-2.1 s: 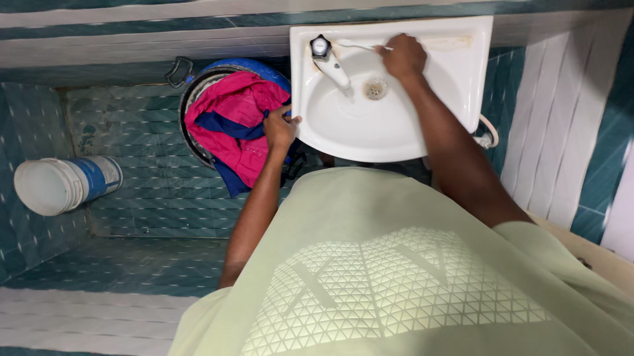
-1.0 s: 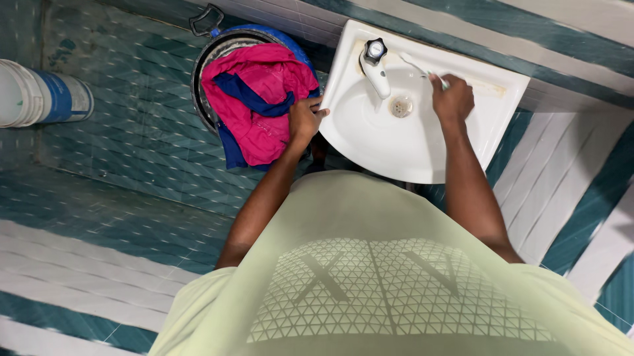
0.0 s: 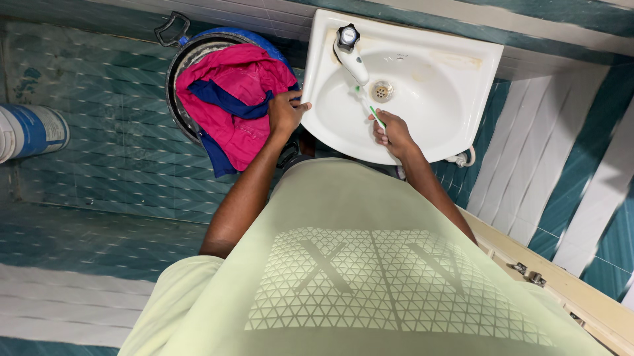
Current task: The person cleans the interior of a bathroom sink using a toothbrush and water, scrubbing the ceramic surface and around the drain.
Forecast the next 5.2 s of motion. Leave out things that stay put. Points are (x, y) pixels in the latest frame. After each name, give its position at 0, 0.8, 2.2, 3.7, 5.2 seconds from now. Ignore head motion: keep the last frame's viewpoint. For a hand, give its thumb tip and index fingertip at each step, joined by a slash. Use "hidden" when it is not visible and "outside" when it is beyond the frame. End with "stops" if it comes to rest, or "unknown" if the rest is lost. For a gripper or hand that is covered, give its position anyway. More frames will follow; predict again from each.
white and green toothbrush: (371, 109) (323, 99) (408, 111) (333, 92) (379, 113)
left hand: (309, 105)/(301, 92) (307, 106)/(299, 92) (311, 107)/(302, 93) (303, 108)/(299, 92) (359, 99)/(359, 97)
right hand: (379, 112)/(370, 121) (313, 105)/(326, 98) (409, 123)/(411, 117) (323, 104)/(328, 110) (385, 125)/(383, 127)

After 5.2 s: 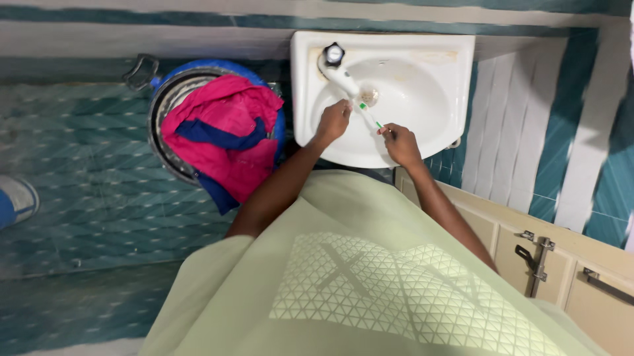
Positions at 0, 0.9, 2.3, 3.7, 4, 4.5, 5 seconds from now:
white and green toothbrush: (374, 120) (356, 110) (383, 126) (404, 132) (405, 134) (430, 107) (458, 81)
left hand: (350, 108)/(349, 107) (337, 107)/(332, 100) (335, 116)/(331, 110) (337, 116)/(332, 116) stops
right hand: (383, 129)/(380, 132) (371, 111)/(366, 122) (392, 132)/(383, 128) (416, 141)/(409, 140) (414, 143)/(407, 142) (437, 110)/(441, 111) (469, 90)/(470, 81)

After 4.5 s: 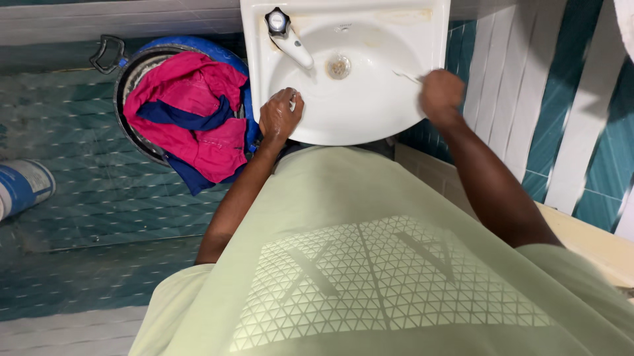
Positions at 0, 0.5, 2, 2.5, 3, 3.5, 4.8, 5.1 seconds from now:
white and green toothbrush: (415, 80) (434, 49) (365, 14) (331, 17) (405, 45) (392, 37) (351, 74) (348, 60)
right hand: (423, 82)/(428, 83) (447, 58)/(449, 48) (371, 19)/(380, 19) (334, 19)/(350, 17) (405, 51)/(396, 72) (398, 41)/(387, 61) (360, 83)/(364, 88) (357, 72)/(358, 75)

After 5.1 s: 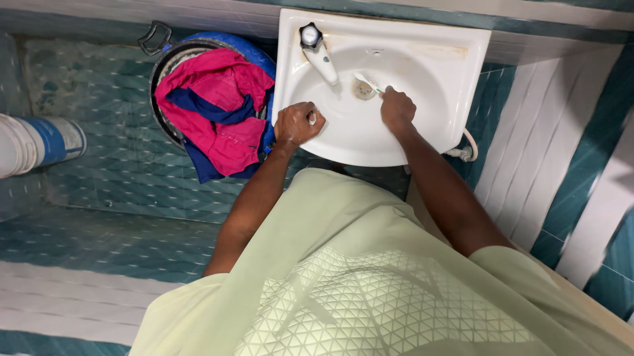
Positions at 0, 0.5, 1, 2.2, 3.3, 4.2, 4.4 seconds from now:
white and green toothbrush: (374, 87) (376, 70) (358, 96) (397, 113) (367, 85) (379, 100) (380, 100)
right hand: (381, 100)/(382, 103) (387, 75)/(395, 76) (360, 102)/(362, 109) (399, 114)/(407, 125) (376, 90)/(378, 99) (388, 103)/(393, 113) (386, 103)/(394, 112)

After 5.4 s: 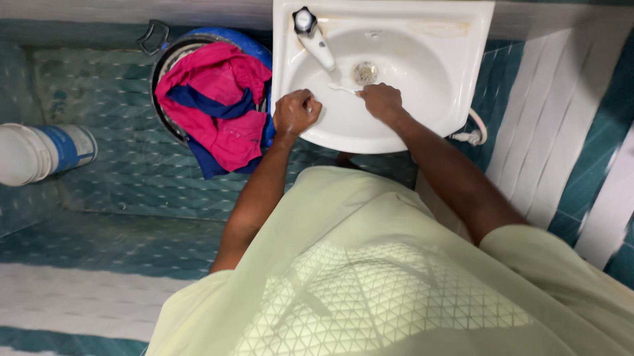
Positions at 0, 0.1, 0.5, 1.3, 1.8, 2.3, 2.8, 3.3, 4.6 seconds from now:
white and green toothbrush: (352, 91) (364, 78) (351, 95) (360, 87) (355, 97) (347, 101) (346, 108) (362, 119) (427, 86)
left hand: (314, 99)/(311, 101) (311, 99)/(308, 102) (313, 101)/(310, 102) (313, 99)/(310, 102) (313, 97)/(309, 101) (312, 98)/(308, 100) (311, 93)/(308, 95) (314, 95)/(310, 98) (311, 26)/(290, 29)
right hand: (363, 93)/(370, 99) (378, 89)/(372, 90) (359, 98)/(364, 103) (365, 91)/(371, 101) (361, 97)/(370, 104) (354, 104)/(366, 113) (354, 110)/(368, 119) (368, 119)/(381, 122) (420, 106)/(423, 108)

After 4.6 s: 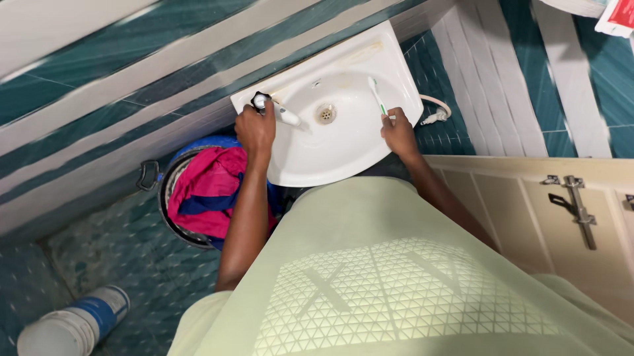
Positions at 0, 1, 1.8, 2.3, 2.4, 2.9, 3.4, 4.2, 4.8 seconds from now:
white and green toothbrush: (379, 101) (399, 103) (408, 118) (387, 138) (386, 132) (343, 151) (298, 157) (296, 144) (292, 140)
black and chrome tap knob: (261, 101) (266, 96) (283, 97) stops
left hand: (271, 102)/(257, 111) (260, 89)/(261, 89) (317, 169)/(285, 153) (332, 176)/(284, 152) (331, 177)/(283, 152) (330, 178)/(281, 152) (314, 173)/(274, 152) (320, 180)/(273, 155) (322, 181)/(274, 154)
right hand: (383, 117)/(387, 118) (404, 107)/(406, 108) (411, 119)/(414, 117) (399, 134)/(401, 135) (390, 139)/(389, 140) (355, 156)/(357, 158) (309, 177)/(309, 169) (311, 162)/(303, 141) (310, 166)/(300, 142)

